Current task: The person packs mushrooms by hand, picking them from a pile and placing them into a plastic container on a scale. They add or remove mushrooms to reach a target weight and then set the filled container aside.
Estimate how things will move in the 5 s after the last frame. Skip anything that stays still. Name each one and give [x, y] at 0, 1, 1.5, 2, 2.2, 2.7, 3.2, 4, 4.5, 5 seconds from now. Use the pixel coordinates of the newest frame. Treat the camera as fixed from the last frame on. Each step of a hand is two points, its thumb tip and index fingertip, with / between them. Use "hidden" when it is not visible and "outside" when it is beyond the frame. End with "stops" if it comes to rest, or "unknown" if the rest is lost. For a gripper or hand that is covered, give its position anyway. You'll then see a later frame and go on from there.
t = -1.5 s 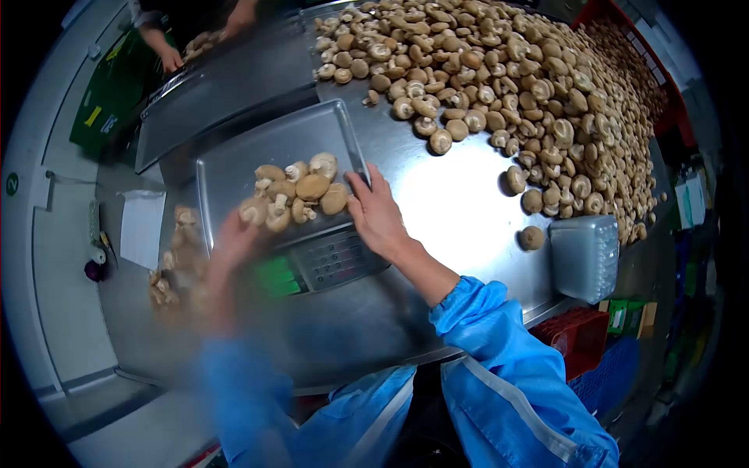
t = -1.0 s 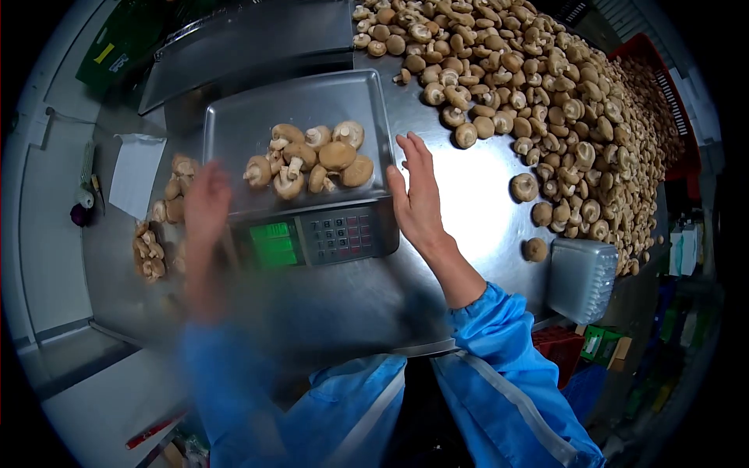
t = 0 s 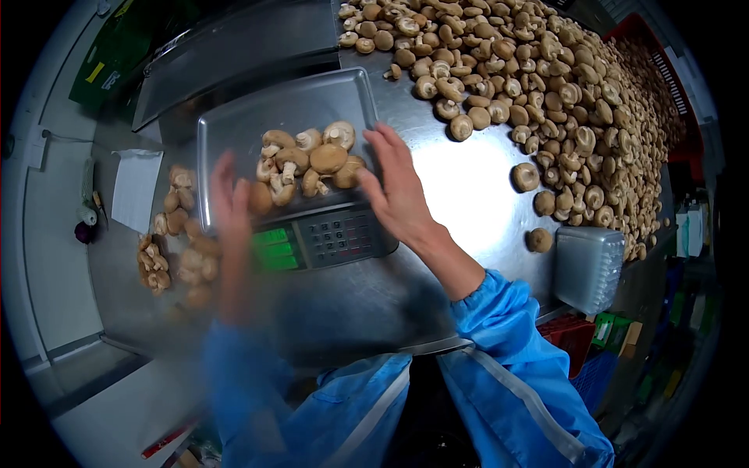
clear plastic mushroom tray: hidden hidden [611, 261] [553, 299] [510, 295] [447, 169] [458, 91] [480, 132] [387, 167] [316, 169]
left hand: [242, 178]/[230, 155] [271, 220]/[279, 188] [505, 281]/[511, 268] [562, 279]/[575, 255] [520, 247]/[517, 246] [422, 172]/[413, 161] [432, 80]/[431, 69] [460, 135]/[442, 116] [352, 199]/[314, 139] [267, 207]/[251, 160]
right hand: [363, 172]/[370, 136] [604, 266]/[634, 262] [598, 284]/[627, 277] [555, 337]/[576, 290] [562, 287]/[530, 273] [489, 191]/[485, 178] [490, 102]/[485, 90] [522, 162]/[520, 144] [448, 192]/[441, 166] [374, 190]/[383, 152]

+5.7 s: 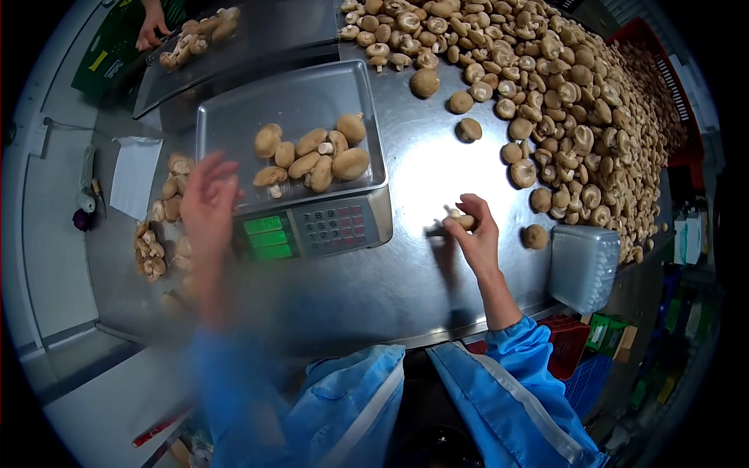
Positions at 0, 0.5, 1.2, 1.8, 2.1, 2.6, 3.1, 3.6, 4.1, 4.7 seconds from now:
clear plastic mushroom tray: hidden hidden hidden hidden hidden [604, 258] [560, 306] [509, 275] [543, 166] [522, 184]
brown shiitake mushroom: [461, 220] [397, 192] [293, 152] stops
left hand: [232, 181]/[220, 153] [321, 221]/[321, 183] [239, 148]/[241, 115] [261, 184]/[251, 151] [346, 224]/[348, 195] [497, 298]/[508, 288] [515, 280]/[518, 266] [493, 265]/[487, 259] [519, 148]/[526, 149] [493, 171]/[494, 164]
right hand: [449, 220]/[463, 197] [359, 196]/[330, 193] [398, 190]/[403, 159] [498, 211]/[532, 184] [588, 284]/[616, 277] [588, 285]/[620, 279] [578, 318]/[576, 301] [527, 291]/[528, 279] [555, 190]/[549, 187] [544, 208]/[540, 199]

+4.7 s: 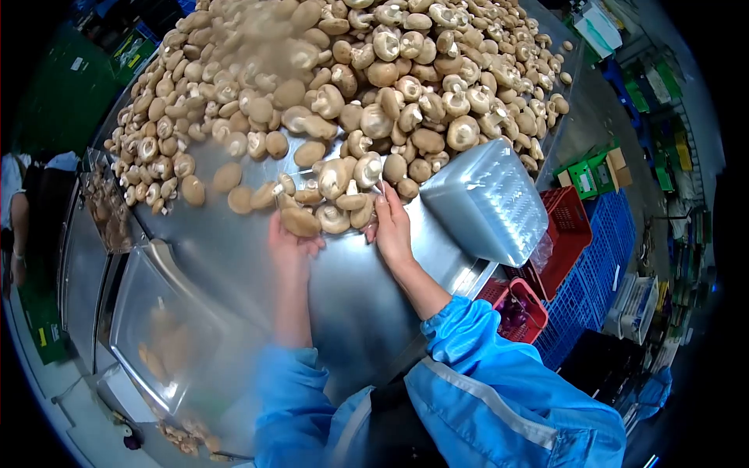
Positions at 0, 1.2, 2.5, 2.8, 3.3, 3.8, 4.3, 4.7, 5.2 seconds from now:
clear plastic mushroom tray: [331, 201] [309, 326] [313, 335] [319, 336] [323, 333] [318, 337] [308, 348] [302, 353] [298, 360]
brown shiitake mushroom: [155, 363] [155, 363] [155, 363] [155, 363] [155, 363] [155, 363] [155, 363] [155, 363] [165, 335]
pale shiitake mushroom: [369, 171] [321, 272] [330, 200] stops
left hand: [294, 219]/[293, 207] [290, 351]/[284, 333] [285, 359]/[267, 346] [309, 341]/[282, 320] [307, 334]/[279, 316] [276, 342]/[264, 332] [282, 361]/[273, 350] [180, 410]/[174, 405] [174, 373]/[167, 365]
right hand: [380, 196]/[374, 184] [319, 322]/[317, 282] [321, 311]/[319, 290] [332, 311]/[333, 298] [362, 331]/[360, 319] [362, 331]/[358, 314] [311, 360]/[293, 340] [310, 367]/[292, 343] [319, 361]/[305, 353]

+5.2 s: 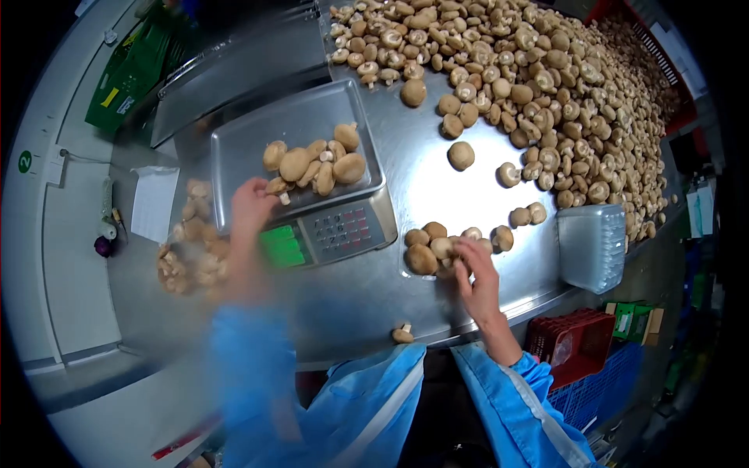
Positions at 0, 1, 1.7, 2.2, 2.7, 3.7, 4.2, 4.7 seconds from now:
clear plastic mushroom tray: [314, 164] [245, 78] [245, 70] stops
clear plastic mushroom tray: [445, 252] [446, 243] [446, 253] [365, 195] [309, 165] stops
golden-brown shiitake mushroom: [502, 239] [502, 239] [502, 239] [502, 239] [502, 239] [390, 279] [353, 227] [309, 166]
left hand: [272, 198]/[269, 187] [224, 121]/[226, 108] [404, 272]/[402, 259] [313, 228]/[311, 215] [247, 206]/[240, 195] [376, 264]/[397, 260] [334, 187]/[311, 147] [270, 166]/[241, 136]
right hand: [458, 264]/[458, 248] [468, 255]/[463, 241] [486, 272]/[486, 262] [426, 210]/[426, 194] [384, 185]/[382, 164] [425, 292]/[424, 265] [416, 290]/[410, 279] [417, 289]/[411, 278]

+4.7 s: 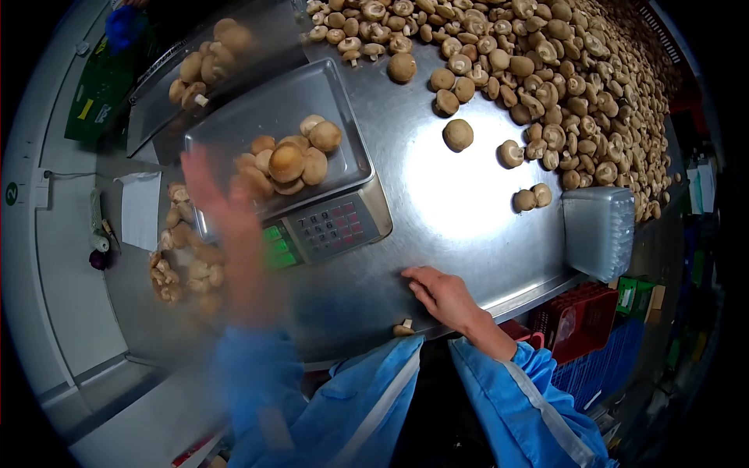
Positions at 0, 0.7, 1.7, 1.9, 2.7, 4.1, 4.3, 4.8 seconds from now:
white-stemmed shiitake mushroom: hidden hidden hidden hidden [607, 229] [607, 229] [605, 228] [606, 213]
left hand: [239, 174]/[202, 145] [395, 310]/[392, 288] [477, 295]/[480, 265] [480, 287]/[475, 256] [599, 175]/[596, 139] [538, 155]/[517, 143] [555, 160]/[533, 146] [558, 209]/[546, 179]
right hand: [416, 287]/[409, 275] [398, 342]/[401, 333] [519, 303]/[523, 286] [565, 284]/[571, 268] [627, 188]/[637, 169] [624, 238]/[628, 213] [609, 240]/[618, 213] [611, 220]/[614, 209]

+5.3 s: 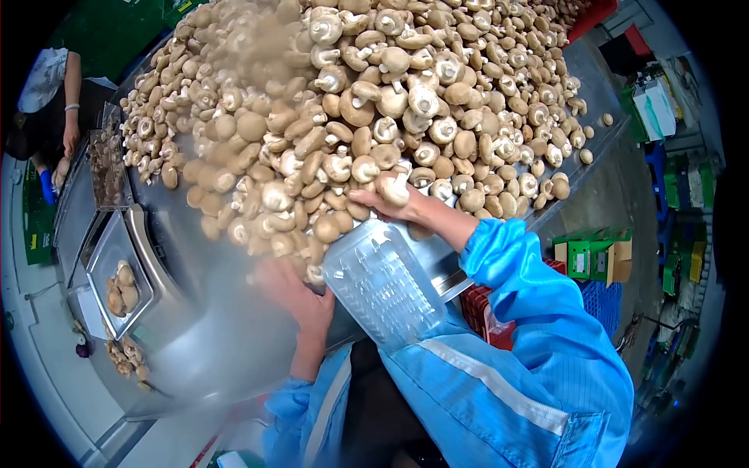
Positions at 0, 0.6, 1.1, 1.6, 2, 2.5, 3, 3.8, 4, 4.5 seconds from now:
left hand: [334, 273]/[285, 258] [283, 246]/[249, 217] [255, 256]/[243, 242] [229, 270]/[226, 269] [232, 276]/[217, 258] [281, 320]/[270, 300] [269, 336]/[259, 322] [276, 349]/[232, 317] [295, 313]/[255, 280] [273, 336]/[240, 311]
right hand: [350, 200]/[375, 211] [313, 246]/[304, 215] [293, 205]/[275, 188] [260, 213]/[260, 211] [263, 234]/[273, 227] [255, 218]/[256, 219] [247, 224]/[252, 218] [496, 338]/[514, 325] [432, 353]/[467, 331] [369, 342]/[416, 312]

